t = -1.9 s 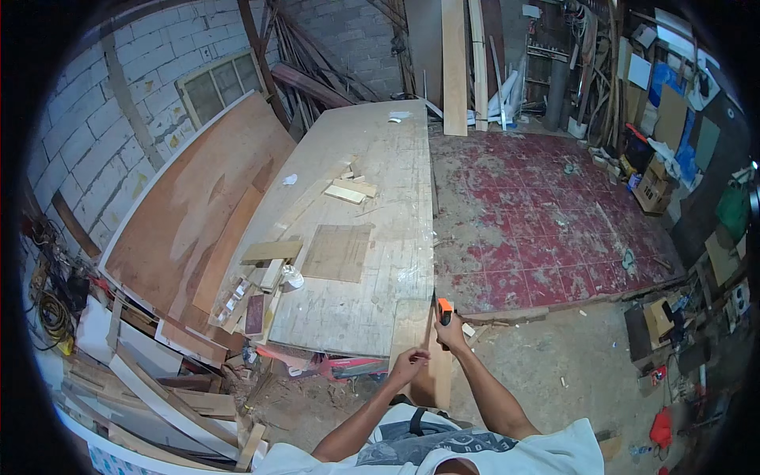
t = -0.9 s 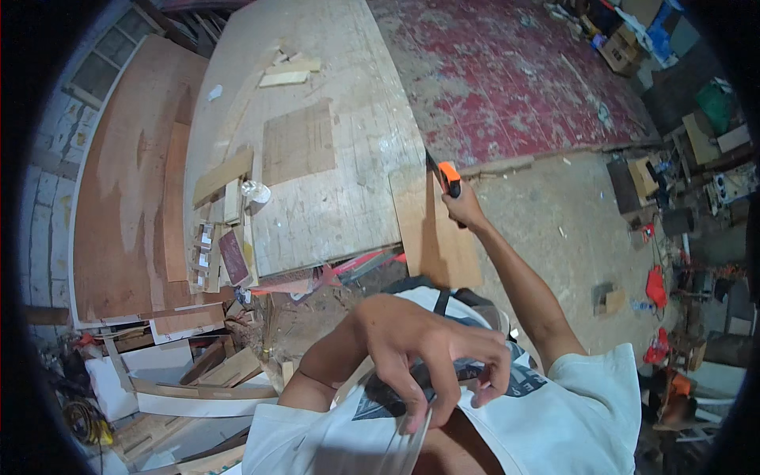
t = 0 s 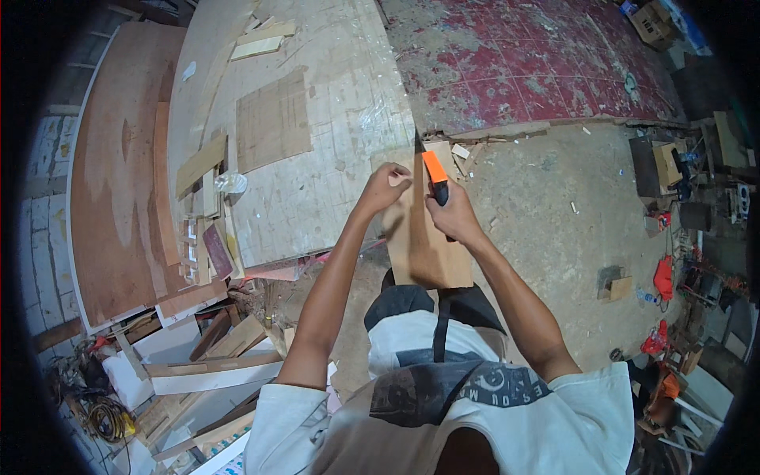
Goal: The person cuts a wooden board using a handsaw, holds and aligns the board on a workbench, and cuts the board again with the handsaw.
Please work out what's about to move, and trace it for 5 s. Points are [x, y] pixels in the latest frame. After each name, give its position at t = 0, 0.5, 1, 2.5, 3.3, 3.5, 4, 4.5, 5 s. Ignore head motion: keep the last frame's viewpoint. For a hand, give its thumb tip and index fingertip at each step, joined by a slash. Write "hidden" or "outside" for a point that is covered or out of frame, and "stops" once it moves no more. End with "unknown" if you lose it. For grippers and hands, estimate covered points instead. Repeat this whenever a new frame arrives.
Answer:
handsaw with orange and black handle: [429, 159] [425, 160] [423, 163] [424, 167] [422, 174] [431, 153] [425, 145] [428, 148] [423, 163]
left hand: [412, 185]/[406, 174] [407, 181]/[391, 152] [399, 168]/[387, 155] [404, 173]/[402, 156] [405, 172]/[403, 155] [412, 170]/[410, 153] [410, 171]/[409, 153] [409, 170]/[408, 154] [403, 174]/[401, 157]
right hand: [429, 198]/[431, 189] [424, 206]/[428, 200] [419, 213]/[424, 199] [422, 216]/[423, 204] [420, 222]/[423, 213] [429, 195]/[431, 187] [420, 178]/[423, 173] [424, 185]/[429, 182] [420, 206]/[423, 202]

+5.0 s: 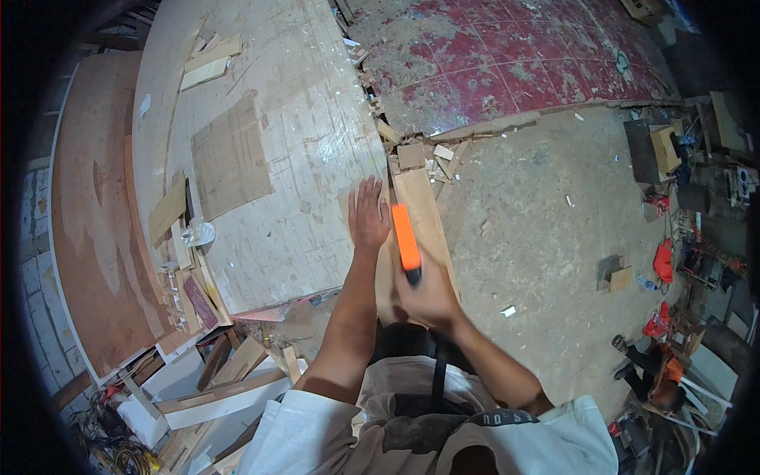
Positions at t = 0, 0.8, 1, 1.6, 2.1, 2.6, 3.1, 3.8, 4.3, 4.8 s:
handsaw with orange and black handle: [399, 209] [399, 177] [408, 229] [411, 192] [402, 177] [399, 169] [401, 174] [406, 229] [405, 221] [407, 211]
right hand: [398, 264]/[402, 257] [396, 218]/[399, 206] [406, 287]/[409, 278] [407, 240]/[412, 237] [398, 216]/[400, 209] [395, 214]/[396, 206] [398, 219]/[402, 211] [404, 285]/[410, 281] [404, 277]/[407, 265] [407, 258]/[410, 246]

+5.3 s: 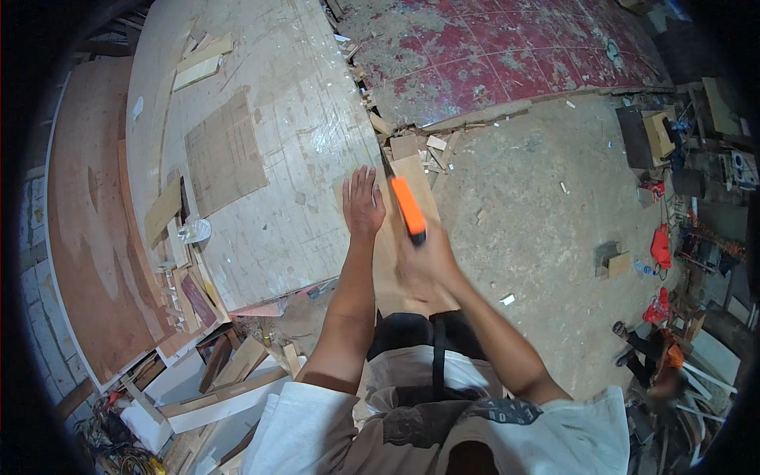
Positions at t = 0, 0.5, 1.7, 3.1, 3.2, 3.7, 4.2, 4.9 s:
handsaw with orange and black handle: [398, 183] [393, 184] [494, 227] [329, 208] [329, 210] [317, 229] [273, 463] [273, 463]
rectangular plywood board: [404, 236] [408, 249] [401, 234] [208, 281] [207, 279] [212, 287] [217, 341] [280, 286]
left hand: [375, 188]/[372, 169] [376, 202]/[375, 182] [377, 176]/[371, 175] [170, 269]/[169, 267] [167, 263]/[168, 259] [169, 265]/[169, 265] [139, 319]/[139, 316] [169, 218]/[175, 204]
right hand: [404, 234]/[406, 228] [399, 228]/[398, 213] [482, 297]/[489, 302] [359, 268]/[350, 251] [359, 270]/[350, 254] [342, 265]/[339, 250] [239, 319]/[235, 258] [261, 189]/[270, 177]

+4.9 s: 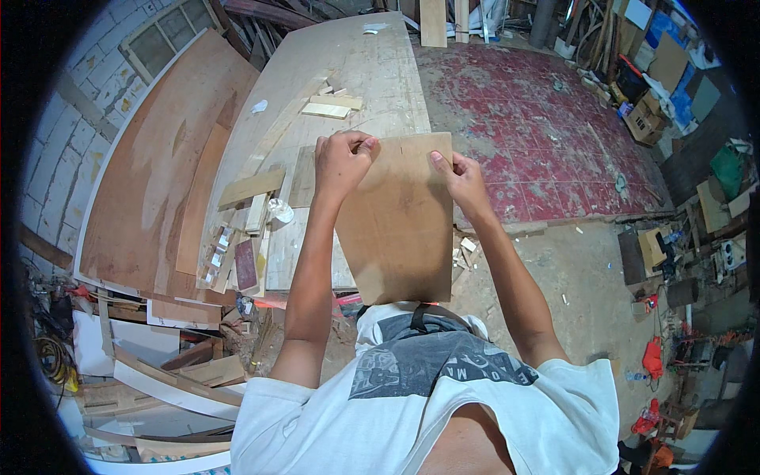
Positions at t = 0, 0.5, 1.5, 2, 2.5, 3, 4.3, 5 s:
rectangular plywood board: [398, 217] [406, 206] [352, 194] [353, 206] [374, 223] [392, 229] [388, 285] [394, 287]
left hand: [371, 142]/[371, 142] [377, 138]/[375, 135] [312, 166]/[321, 179] [299, 162]/[306, 175] [339, 196]/[349, 204] [349, 196]/[364, 202] [417, 232]/[386, 250] [416, 233]/[407, 242]
right hand: [432, 154]/[427, 159] [436, 186]/[434, 171] [355, 222]/[376, 173] [396, 208]/[402, 209] [409, 226]/[417, 226] [423, 228]/[428, 231] [453, 275]/[447, 280] [462, 278]/[458, 283]

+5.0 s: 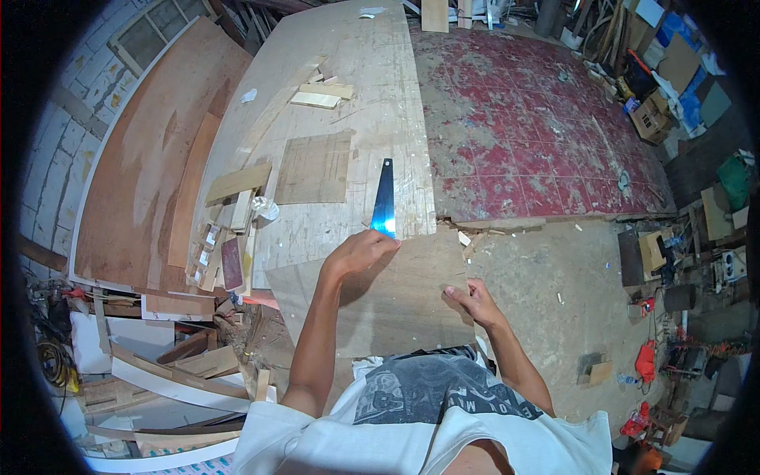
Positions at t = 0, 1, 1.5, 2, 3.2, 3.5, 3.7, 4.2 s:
right hand: [446, 290]/[442, 294] [449, 291]/[445, 294] [444, 267]/[459, 216] [453, 262]/[450, 228] [461, 277]/[452, 232] stops

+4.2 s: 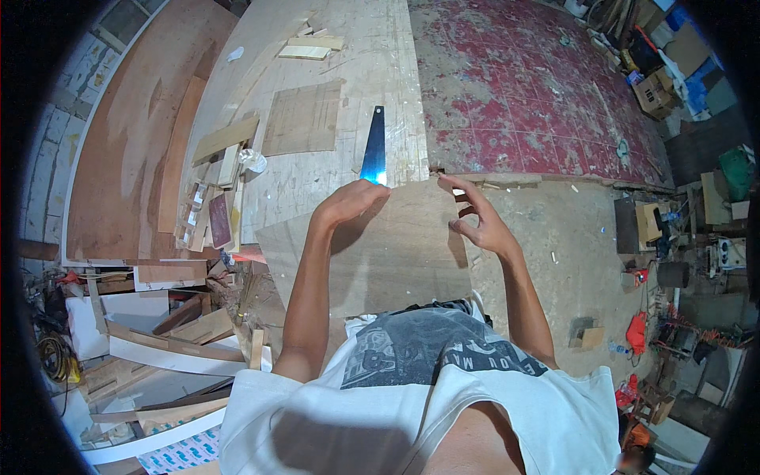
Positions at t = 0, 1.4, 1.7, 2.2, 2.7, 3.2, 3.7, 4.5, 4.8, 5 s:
rectangular plywood board: [370, 252] [370, 249] [369, 248] [366, 246] [366, 245] [368, 247] [361, 245] [325, 245] stops
left hand: [386, 191]/[376, 204] [393, 187]/[378, 206] [390, 185]/[375, 205] [383, 182]/[366, 202] [382, 183]/[364, 202] [387, 186]/[362, 208] [391, 186]/[367, 205] [361, 189]/[342, 204] stops
right hand: [455, 226]/[444, 177] [417, 278]/[408, 226] [419, 273]/[408, 224] [416, 268]/[405, 220] [415, 265]/[407, 219] [414, 267]/[407, 220] [408, 265]/[405, 218] [368, 265]/[369, 221] stops

